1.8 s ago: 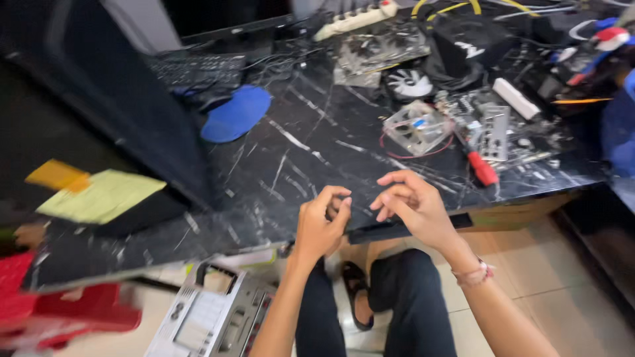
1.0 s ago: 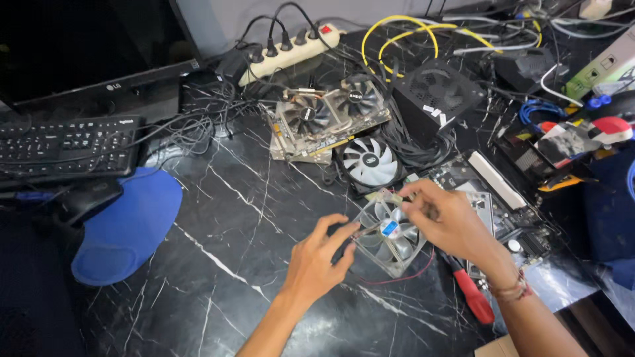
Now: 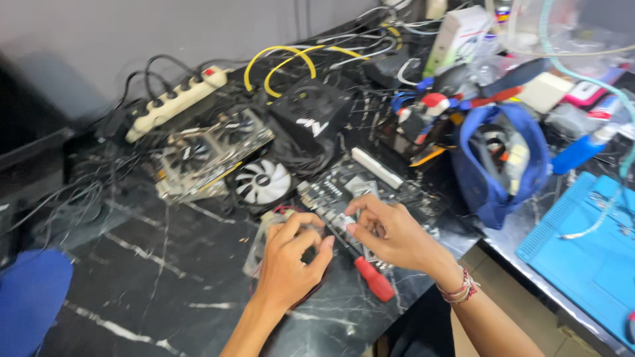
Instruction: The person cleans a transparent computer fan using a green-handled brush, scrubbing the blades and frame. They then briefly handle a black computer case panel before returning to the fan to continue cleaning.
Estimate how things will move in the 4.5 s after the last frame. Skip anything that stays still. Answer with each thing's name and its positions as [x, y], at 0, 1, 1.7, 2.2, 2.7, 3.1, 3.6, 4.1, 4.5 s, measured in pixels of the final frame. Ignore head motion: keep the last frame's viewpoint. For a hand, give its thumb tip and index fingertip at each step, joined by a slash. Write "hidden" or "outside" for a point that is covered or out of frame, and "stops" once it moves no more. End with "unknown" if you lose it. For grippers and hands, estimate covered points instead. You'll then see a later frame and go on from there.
transparent computer fan: [270, 243] hidden hidden [283, 248] stops
green-handled toothbrush: hidden [445, 90] [469, 74] [364, 226] outside outside outside outside outside
left hand: [330, 246]/[318, 262] [440, 89]/[448, 85] [454, 91]/[462, 81] [372, 248]/[360, 237] outside outside outside outside outside
right hand: [351, 233]/[351, 221] [449, 99]/[447, 93] [492, 75]/[491, 54] [398, 198]/[377, 183] [250, 315]/[232, 302] [222, 353]/[201, 340] outside outside outside

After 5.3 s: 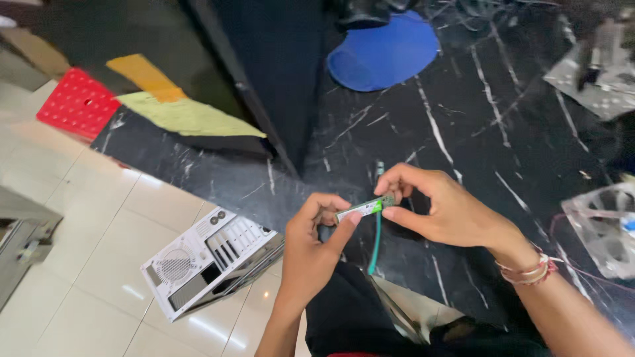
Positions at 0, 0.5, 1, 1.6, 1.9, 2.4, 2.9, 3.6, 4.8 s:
transparent computer fan: [607, 228] [607, 228] [607, 228] [607, 228] [607, 228] [607, 228] [607, 228] [607, 228] [622, 225]
green-handled toothbrush: [377, 224] [377, 224] [377, 224] [377, 224] [377, 224] [377, 224] [377, 224] [395, 207] outside
M.2 SSD stick with green and white label: [365, 208] outside outside outside outside outside stops
left hand: [355, 220]/[348, 217] outside outside outside outside outside outside [391, 230]/[393, 219] [579, 203]/[577, 196]
right hand: [386, 216]/[379, 203] outside outside outside outside outside outside [462, 265]/[444, 248] outside

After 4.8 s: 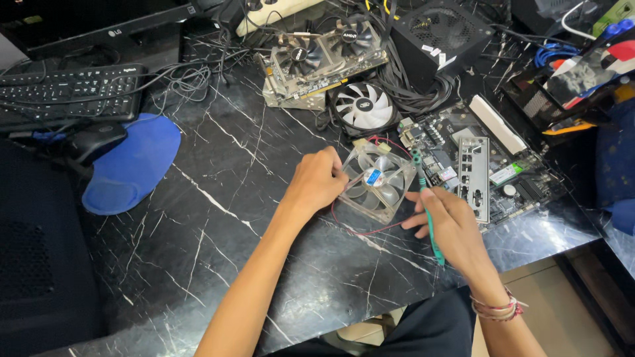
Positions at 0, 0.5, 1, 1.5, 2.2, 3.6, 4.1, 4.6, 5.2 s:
transparent computer fan: [375, 180] [321, 174] [249, 201] [237, 207] [244, 209] [242, 212] [246, 211] [239, 209] [247, 213]
green-handled toothbrush: [429, 210] [373, 192] [298, 189] [296, 186] [296, 187] [301, 183] [304, 182] [301, 185] [290, 204]
left hand: [342, 184]/[340, 178] [285, 192]/[271, 179] [199, 240]/[243, 158] [182, 221]/[247, 163] [201, 223]/[247, 168] [187, 205]/[265, 173] [194, 204]/[269, 174] [185, 205]/[262, 173] [195, 204]/[270, 175]
right hand: [427, 197]/[415, 219] [375, 180]/[365, 208] [317, 188]/[309, 216] [316, 203]/[306, 189] [326, 197]/[308, 183] [322, 194]/[312, 181] [323, 193]/[314, 179] [321, 198]/[312, 184] [310, 217]/[300, 202]

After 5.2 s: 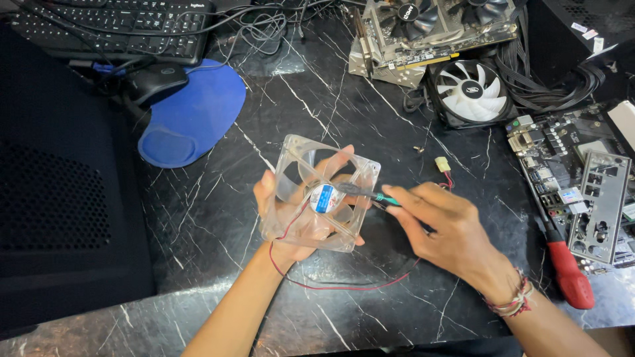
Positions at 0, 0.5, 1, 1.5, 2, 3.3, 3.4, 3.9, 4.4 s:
transparent computer fan: [321, 195] [309, 190] [314, 198] [324, 205] [312, 200] [303, 194] [307, 197] [315, 199] [313, 195]
green-handled toothbrush: [390, 200] [409, 182] [422, 173] [420, 176] [410, 192] [410, 186] [409, 186] [407, 188] [419, 182]
left hand: [271, 177]/[353, 155] [255, 178]/[342, 147] [258, 183]/[353, 159] [268, 187]/[365, 166] [254, 191]/[349, 161] [248, 186]/[334, 149] [253, 188]/[336, 152] [262, 186]/[346, 157] [259, 183]/[342, 152]
right hand: [394, 214]/[388, 196] [413, 193]/[408, 176] [423, 186]/[419, 169] [421, 188]/[418, 171] [420, 203]/[399, 201] [411, 200]/[403, 179] [410, 199]/[402, 180] [408, 201]/[403, 181] [426, 194]/[417, 177]

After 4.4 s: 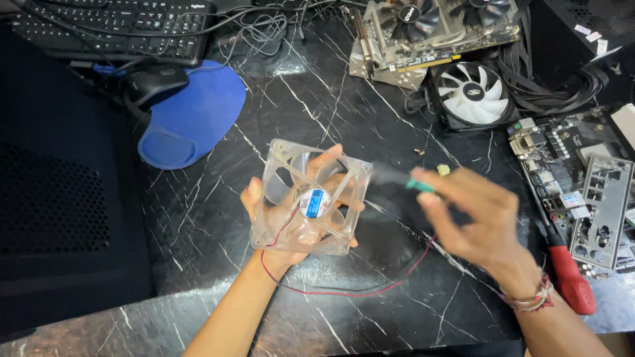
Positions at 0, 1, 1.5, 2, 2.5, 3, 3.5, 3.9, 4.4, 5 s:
transparent computer fan: [313, 198] [327, 203] [335, 200] [326, 192] [324, 194] [317, 192] [308, 190] [269, 175] [273, 179] [299, 190]
green-handled toothbrush: [420, 185] [383, 222] [371, 225] [368, 216] [379, 210] [371, 221] [368, 221] [392, 209] [381, 212] [395, 207]
left hand: [258, 187]/[342, 155] [281, 187]/[355, 165] [292, 188]/[355, 165] [280, 185]/[338, 154] [277, 188]/[337, 154] [264, 183]/[330, 150] [253, 184]/[321, 148] [208, 180]/[280, 128] [212, 181]/[286, 129] [241, 180]/[321, 145]
right hand: [426, 199]/[418, 180] [389, 237]/[394, 231] [378, 242]/[381, 238] [374, 232]/[381, 233] [388, 224]/[395, 225] [378, 234]/[385, 234] [376, 234]/[381, 234] [399, 222]/[411, 226] [390, 225]/[398, 229] [408, 219]/[409, 218]

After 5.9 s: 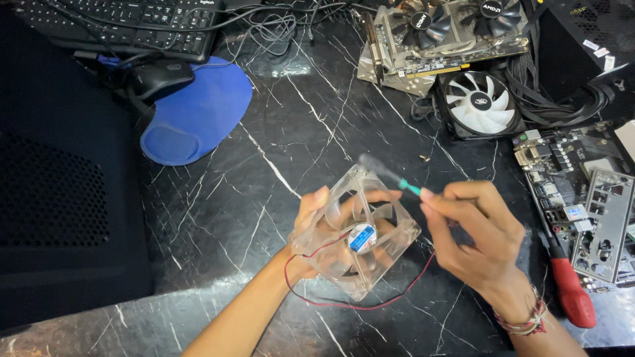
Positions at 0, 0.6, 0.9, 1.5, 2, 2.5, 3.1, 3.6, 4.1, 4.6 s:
transparent computer fan: [356, 233] [352, 238] [358, 245] [370, 266] [371, 269] [373, 274] [373, 272] [373, 272] [374, 245] [369, 229]
green-handled toothbrush: [412, 188] [430, 177] [405, 190] [400, 213] stops
left hand: [328, 196]/[401, 203] [326, 201]/[401, 210] [334, 198]/[413, 221] [359, 210]/[418, 251] [361, 217]/[415, 251] [363, 223]/[417, 259] [364, 222]/[425, 260] [365, 254]/[417, 263] [371, 275]/[390, 192] [378, 276]/[366, 177]
right hand: [430, 204]/[427, 203] [443, 198]/[443, 189] [420, 209]/[415, 198] [398, 216]/[380, 198] [395, 228]/[392, 228] [396, 238]/[391, 219] [407, 212]/[401, 214] [417, 226]/[411, 235] [431, 233]/[422, 239] [421, 232]/[411, 233]

